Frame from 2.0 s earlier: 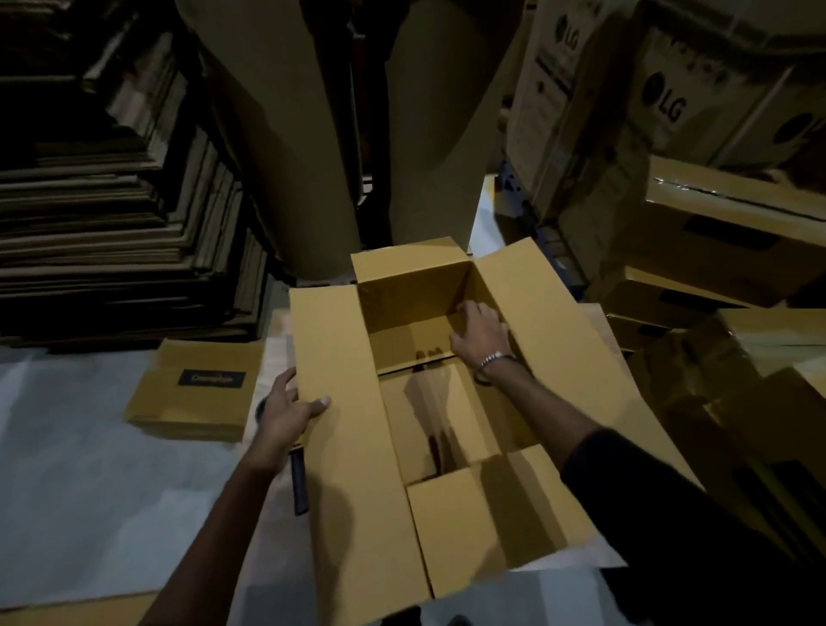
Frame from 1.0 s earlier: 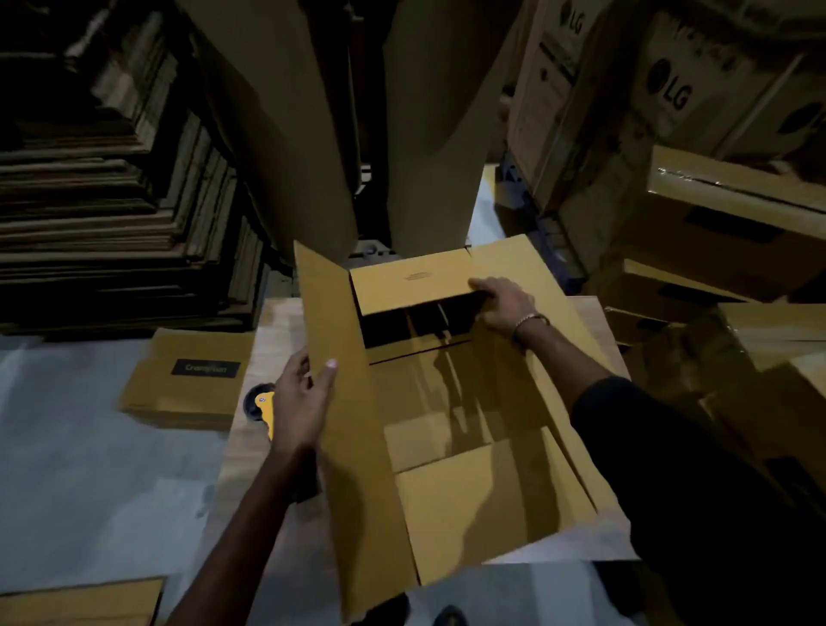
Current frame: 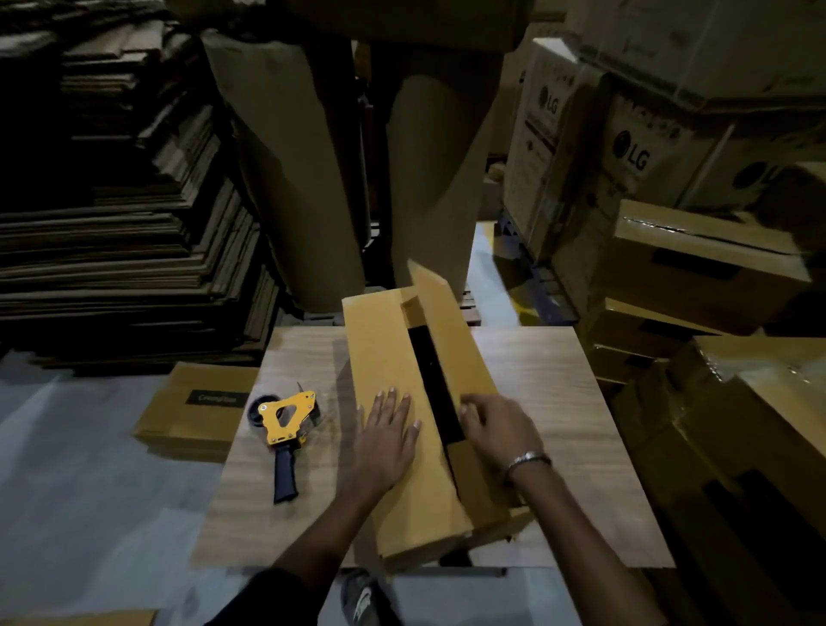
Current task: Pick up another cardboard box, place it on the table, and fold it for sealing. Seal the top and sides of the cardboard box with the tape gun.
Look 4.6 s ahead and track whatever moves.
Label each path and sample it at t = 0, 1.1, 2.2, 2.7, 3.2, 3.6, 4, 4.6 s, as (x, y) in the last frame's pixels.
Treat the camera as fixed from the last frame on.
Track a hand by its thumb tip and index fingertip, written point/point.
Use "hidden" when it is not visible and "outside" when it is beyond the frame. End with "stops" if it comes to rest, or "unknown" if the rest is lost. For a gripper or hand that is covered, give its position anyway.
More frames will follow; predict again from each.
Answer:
yellow and black tape gun: (284, 428) (291, 425) (332, 382) (472, 387) (512, 362) (464, 335) (438, 299) (425, 290)
left hand: (415, 421)/(404, 395) (240, 481)/(241, 469) (302, 375)/(316, 379) (413, 369)/(427, 368) (461, 331)/(475, 302) (421, 301)/(427, 277) (403, 277)/(412, 260) (395, 279)/(396, 261)
right hand: (463, 407)/(462, 400) (260, 459)/(291, 456) (331, 432)/(328, 424) (451, 431)/(459, 433) (484, 403)/(494, 419) (429, 354)/(437, 364) (406, 310)/(409, 320) (394, 307)/(406, 314)

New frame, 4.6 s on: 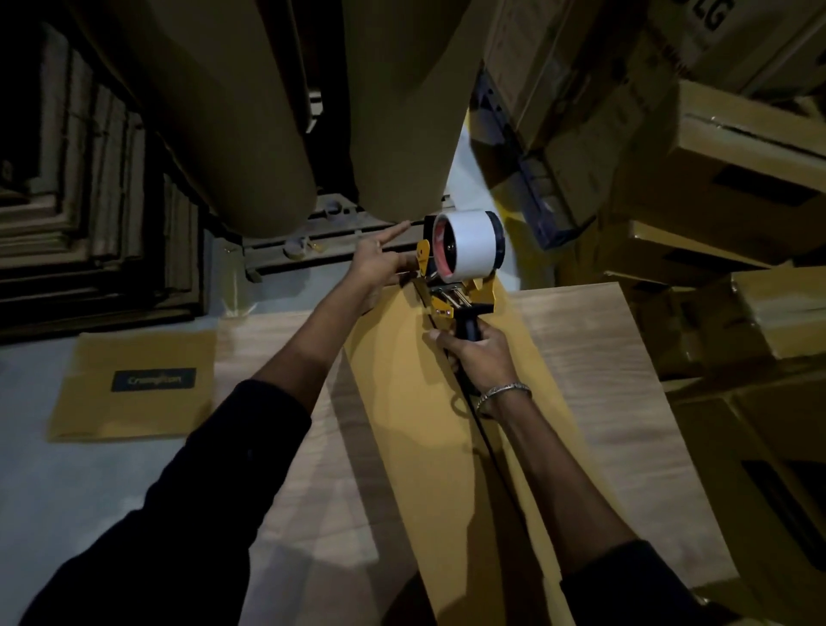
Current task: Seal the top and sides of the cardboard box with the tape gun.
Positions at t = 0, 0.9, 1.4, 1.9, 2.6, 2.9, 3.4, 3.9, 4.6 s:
yellow and black tape gun: (460, 278) (454, 284) (449, 273) (451, 291) (464, 327) (465, 335) (477, 358) (482, 379) (506, 441)
left hand: (413, 267)/(409, 229) (396, 275)/(415, 281) (409, 293)/(413, 275) (407, 275)/(401, 300) (412, 302)/(421, 290) (420, 305)/(425, 295) (427, 330)/(440, 298) (431, 356)/(445, 330) (454, 402)/(456, 361)
right hand: (430, 333)/(446, 338) (431, 335)/(441, 343) (430, 328)/(443, 339) (431, 352)/(435, 363) (452, 397)/(450, 398) (461, 409)/(457, 409) (477, 434)/(472, 434) (484, 453)/(486, 456) (517, 521)/(518, 525)

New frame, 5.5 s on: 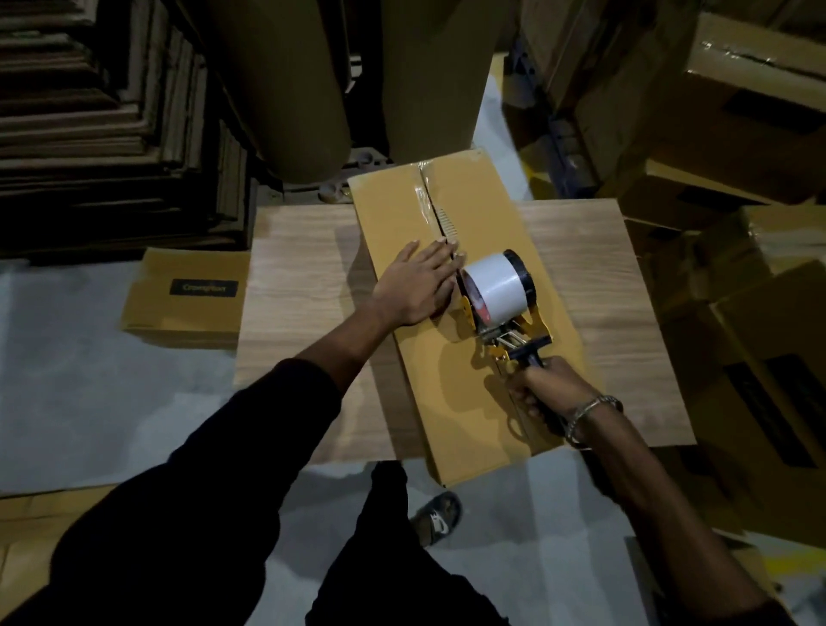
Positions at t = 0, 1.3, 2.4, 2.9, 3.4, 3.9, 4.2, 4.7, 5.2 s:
yellow and black tape gun: (505, 316) (532, 381) (587, 462) (597, 501) (612, 523) (601, 523) (597, 542) (592, 555) (542, 605)
left hand: (452, 277)/(460, 253) (476, 349)/(485, 319) (495, 400)/(512, 363) (510, 419)/(525, 379) (537, 447)/(529, 384) (542, 442)/(531, 383) (541, 456)/(531, 389) (546, 471)/(538, 394) (549, 481)/(535, 392)
right hand: (518, 384)/(517, 390) (539, 458)/(538, 450) (576, 543)/(606, 550) (591, 593)/(602, 581) (596, 613)/(631, 624) (554, 598)/outside (538, 604)/outside (530, 603)/outside outside

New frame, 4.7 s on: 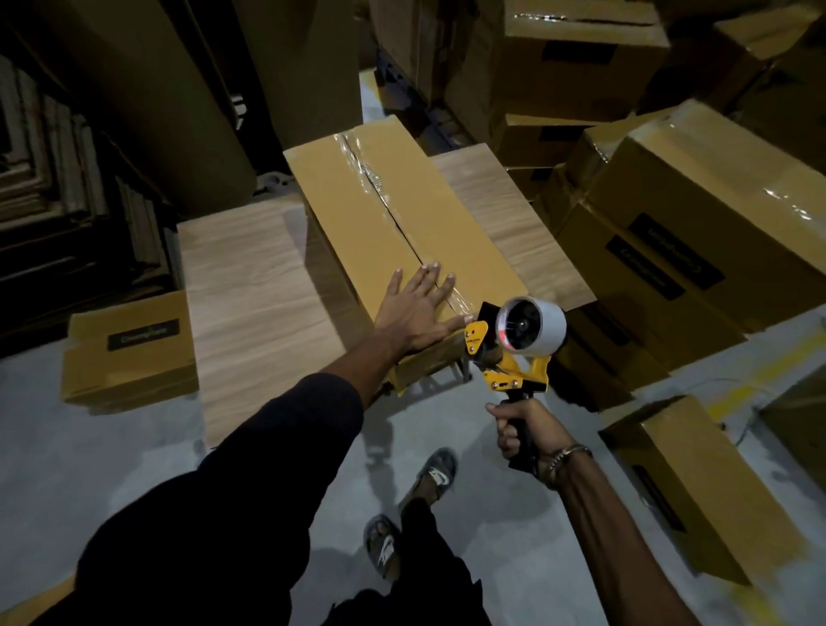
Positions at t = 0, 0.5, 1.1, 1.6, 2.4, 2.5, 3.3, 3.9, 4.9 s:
yellow and black tape gun: (516, 355) (503, 424) (580, 320) (490, 274) (385, 316) (369, 322) (364, 325) (365, 324) (397, 329)
left hand: (470, 315)/(452, 272) (475, 323)/(450, 273) (465, 355)/(488, 305) (412, 309)/(422, 312) (349, 363)/(352, 355) (330, 366)/(328, 360) (334, 376)/(337, 367) (342, 369)/(336, 359) (342, 368)/(346, 356)
right hand: (488, 413)/(510, 423) (485, 483)/(495, 489) (548, 381)/(566, 395) (499, 345)/(523, 339) (430, 359)/(439, 357) (410, 366)/(423, 361) (405, 370)/(414, 367) (406, 370)/(412, 363) (442, 360)/(458, 355)

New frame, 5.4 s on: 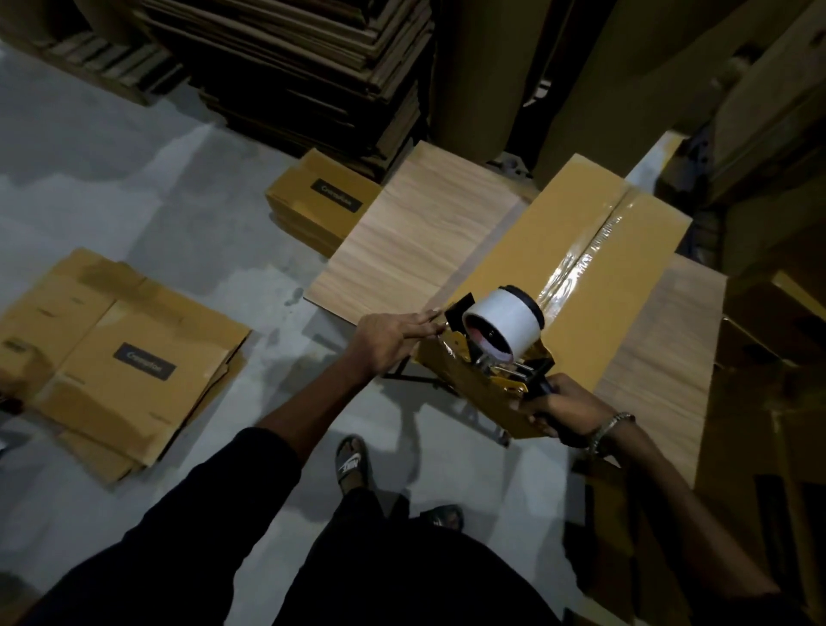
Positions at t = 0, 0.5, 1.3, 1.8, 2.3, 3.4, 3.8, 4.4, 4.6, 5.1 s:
yellow and black tape gun: (502, 346) (516, 362) (543, 388) (567, 408) (629, 450) (642, 469) (616, 467) (698, 423) (701, 349) (639, 323)
left hand: (425, 336)/(445, 323) (447, 355)/(456, 353) (455, 352)/(468, 341) (496, 381)/(487, 359) (499, 382)/(495, 361) (561, 421)/(554, 366) (564, 421)/(553, 365) (572, 404)/(514, 369) (579, 412)/(509, 396) (536, 373)/(486, 377)
right hand: (513, 410)/(527, 416) (531, 423)/(547, 428) (560, 447)/(570, 455) (580, 467)/(594, 468) (637, 509)/(655, 515) (658, 529)/(664, 538) (625, 538)/(643, 545) (661, 467)/(674, 482) (646, 386)/(639, 395) (596, 362)/(589, 348)

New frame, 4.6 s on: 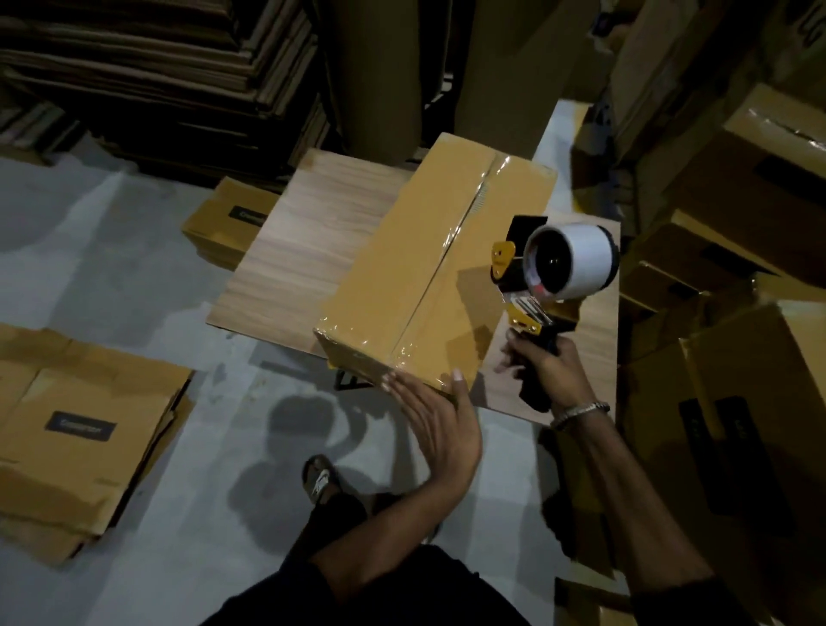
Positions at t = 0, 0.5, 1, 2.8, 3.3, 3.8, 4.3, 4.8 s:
brown cardboard box: (436, 265) (436, 265) (443, 267) (418, 275) (387, 265) (387, 280) stops
yellow and black tape gun: (545, 287) (493, 275) (496, 280) (628, 194) (578, 254) (598, 295) (623, 258) (608, 242)
left hand: (455, 373)/(394, 374) (414, 345)/(375, 360) (308, 308)/(328, 303) unknown
right hand: (507, 333)/(504, 344) (463, 321)/(458, 309) (465, 334)/(459, 311) (570, 207)/(575, 210) (518, 266)/(536, 267) (527, 301)/(544, 305) (547, 283)/(556, 266) (554, 262)/(550, 275)

